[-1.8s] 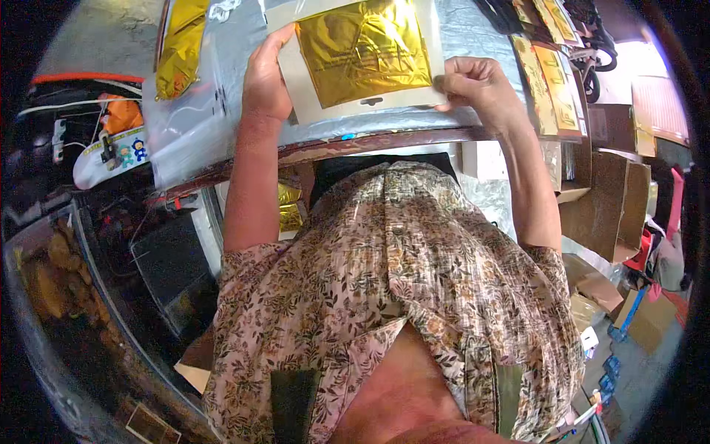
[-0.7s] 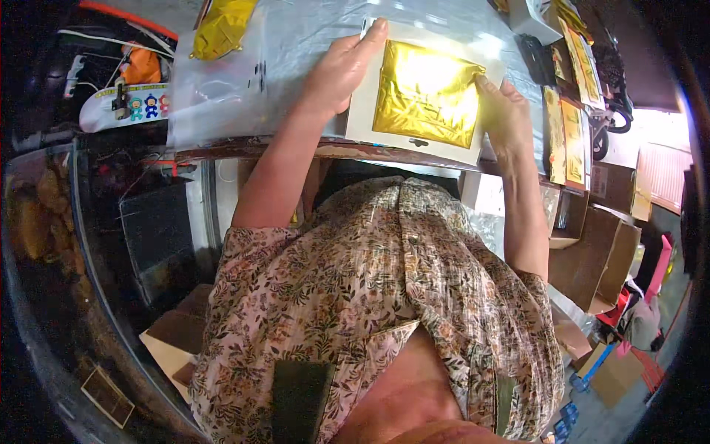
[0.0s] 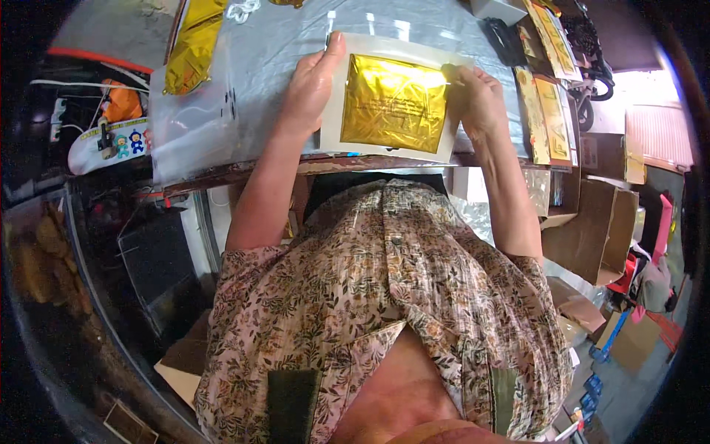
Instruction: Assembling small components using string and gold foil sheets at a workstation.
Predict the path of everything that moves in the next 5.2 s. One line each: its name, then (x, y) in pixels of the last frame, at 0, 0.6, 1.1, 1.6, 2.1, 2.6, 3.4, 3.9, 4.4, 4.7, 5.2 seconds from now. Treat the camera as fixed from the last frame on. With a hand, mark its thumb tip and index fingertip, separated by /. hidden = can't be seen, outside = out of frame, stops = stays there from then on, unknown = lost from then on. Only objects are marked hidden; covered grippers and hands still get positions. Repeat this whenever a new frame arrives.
gold foil packet on card in clear sleeve: (395, 103) (361, 92) (357, 47) (353, 58) (331, 72) (338, 68) (351, 48) (391, 84) (388, 98) stops
left hand: (336, 38)/(362, 58) outside/(332, 21) outside (405, 61)/(377, 39) (384, 60)/(372, 57) (394, 48)/(379, 51) outside/(327, 2) (320, 20)/(339, 22) (322, 20)/(355, 21) (329, 30)/(357, 31) (314, 28)/(349, 25)
right hand: (452, 69)/(443, 68) (487, 45)/(473, 61) outside outside (444, 42)/(440, 42) (399, 30)/(395, 25) (457, 65)/(461, 52) (462, 69)/(454, 62) (471, 75)/(454, 74) (463, 47)/(450, 40) (456, 30)/(447, 26)

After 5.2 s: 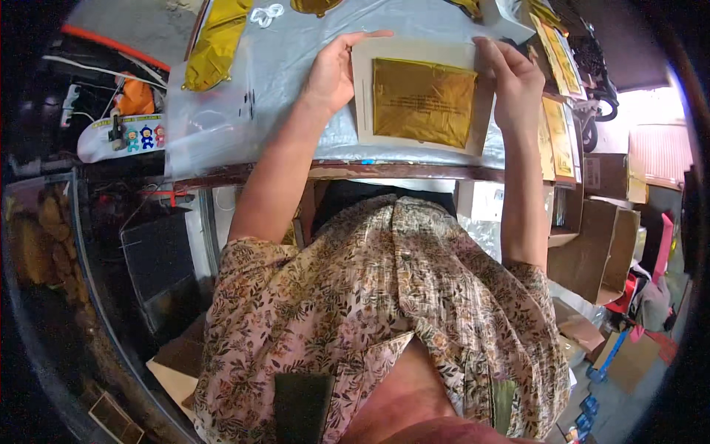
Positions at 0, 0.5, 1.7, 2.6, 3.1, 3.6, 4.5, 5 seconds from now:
gold foil packet on card in clear sleeve: (423, 100) (421, 94) (396, 70) (380, 100) (375, 111) (403, 91) (411, 96) (407, 84)
left hand: (355, 30)/(386, 32) (366, 25)/(397, 28) (355, 27)/(341, 15) (343, 40)/(339, 20) (345, 49)/(340, 13) (345, 43)/(335, 22) (380, 52)/(386, 42) (384, 43)/(383, 21)
right hand: (487, 44)/(477, 40) (492, 52)/(480, 46) (420, 53)/(412, 42) (364, 43)/(354, 30) (359, 41)/(355, 39) (544, 47)/(547, 45) (572, 167)/(573, 154) (443, 56)/(453, 24)

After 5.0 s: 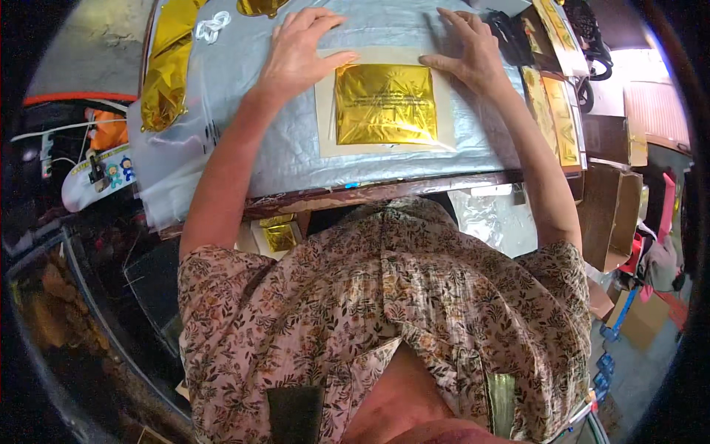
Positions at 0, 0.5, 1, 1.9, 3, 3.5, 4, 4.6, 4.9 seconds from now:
gold foil packet on card in clear sleeve: (385, 103) (384, 88) (379, 90) (381, 102) (381, 121) (399, 119) (407, 137) (419, 184) (454, 163)
left hand: (348, 53)/(342, 24) (341, 41)/(334, 18) (339, 44)/(343, 33) (316, 67)/(334, 59) (289, 98)/(320, 79) (301, 98)/(329, 80) (403, 75)/(382, 62) (396, 156)/(359, 150) (386, 154)/(363, 160)
right hand: (428, 57)/(437, 12) (425, 40)/(426, 6) (421, 52)/(420, 21) (429, 54)/(421, 44) (410, 100)/(405, 61) (435, 102)/(442, 61) (446, 121)/(474, 76) (484, 113)/(485, 128) (542, 114)/(530, 116)

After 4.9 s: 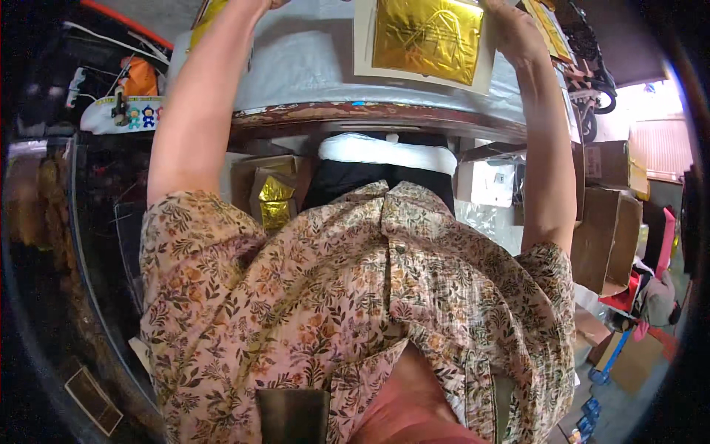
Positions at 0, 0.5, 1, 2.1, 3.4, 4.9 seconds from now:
gold foil packet on card in clear sleeve: (426, 37) (399, 23) (348, 49) (260, 180) (315, 114) hidden
yellow FALL printed card: (564, 105) (564, 105) (564, 105) (564, 105) (564, 105) (555, 60)
bundle of thin white straws: (387, 152) (387, 152) (387, 152) (375, 134) (427, 144) (427, 144)
left hand: outside outside (231, 24)/(245, 26) (243, 186)/(234, 184) (335, 129)/(340, 126) (544, 28)/(543, 26)
right hand: outside/(481, 5) outside (420, 60)/(410, 68) (424, 124)/(419, 125) (573, 117)/(583, 112) (548, 77)/(573, 83)

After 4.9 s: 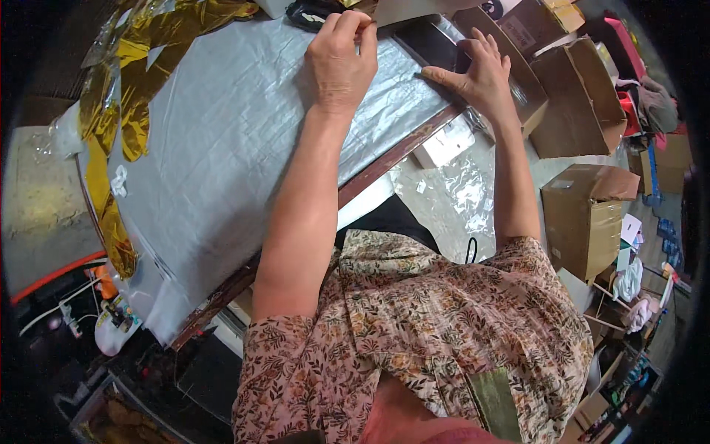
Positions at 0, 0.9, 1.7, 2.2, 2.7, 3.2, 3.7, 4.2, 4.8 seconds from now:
yellow FALL printed card: (416, 8) (424, 7) (426, 14) (430, 13) (438, 11) (438, 19) (438, 21) (428, 19) (431, 12)
left hand: (371, 25)/(367, 23) (386, 20)/(380, 16) (401, 33)/(396, 28) (396, 36)/(390, 32) (398, 39)/(392, 34) (407, 57)/(402, 51) (406, 53)/(397, 51) (394, 50)/(387, 49) (396, 41)/(385, 44)
right hand: (429, 77)/(463, 44) (492, 23)/(484, 22) (486, 31)/(474, 34) (492, 37)/(480, 40) (490, 41)/(480, 44) (494, 45)/(486, 47) (492, 45)/(485, 47) stops

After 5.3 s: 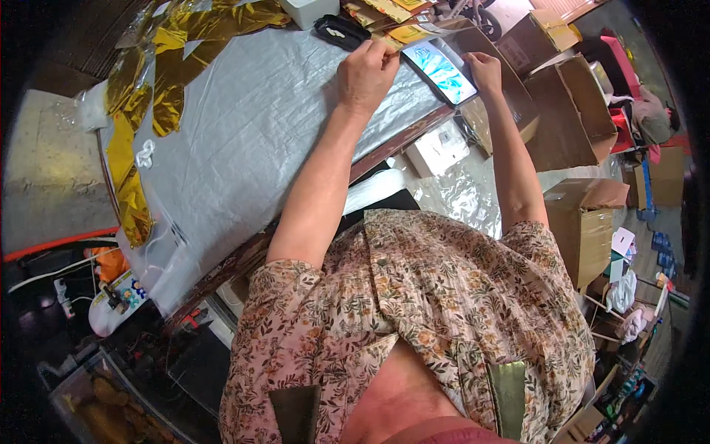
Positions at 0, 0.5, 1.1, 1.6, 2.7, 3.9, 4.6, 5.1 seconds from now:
yellow FALL printed card: (419, 33) (425, 37) (412, 68) stops
bundle of thin white straws: (369, 190) (369, 190) (340, 206) (346, 203) (312, 185) (340, 218) (331, 216) (331, 216)
left hand: (395, 55)/(389, 53) (395, 57)/(388, 57) (319, 240)/(323, 226) (321, 218)/(319, 204) (282, 215)/(287, 209) (305, 225)/(307, 218) (330, 202)/(329, 198) (329, 202)/(328, 196)
right hand: (467, 56)/(464, 57) (468, 52)/(464, 54) (444, 148)/(440, 150) (361, 209)/(344, 182) (333, 200)/(345, 196) (387, 182)/(378, 177) (362, 178)/(358, 176) (342, 195)/(339, 190)

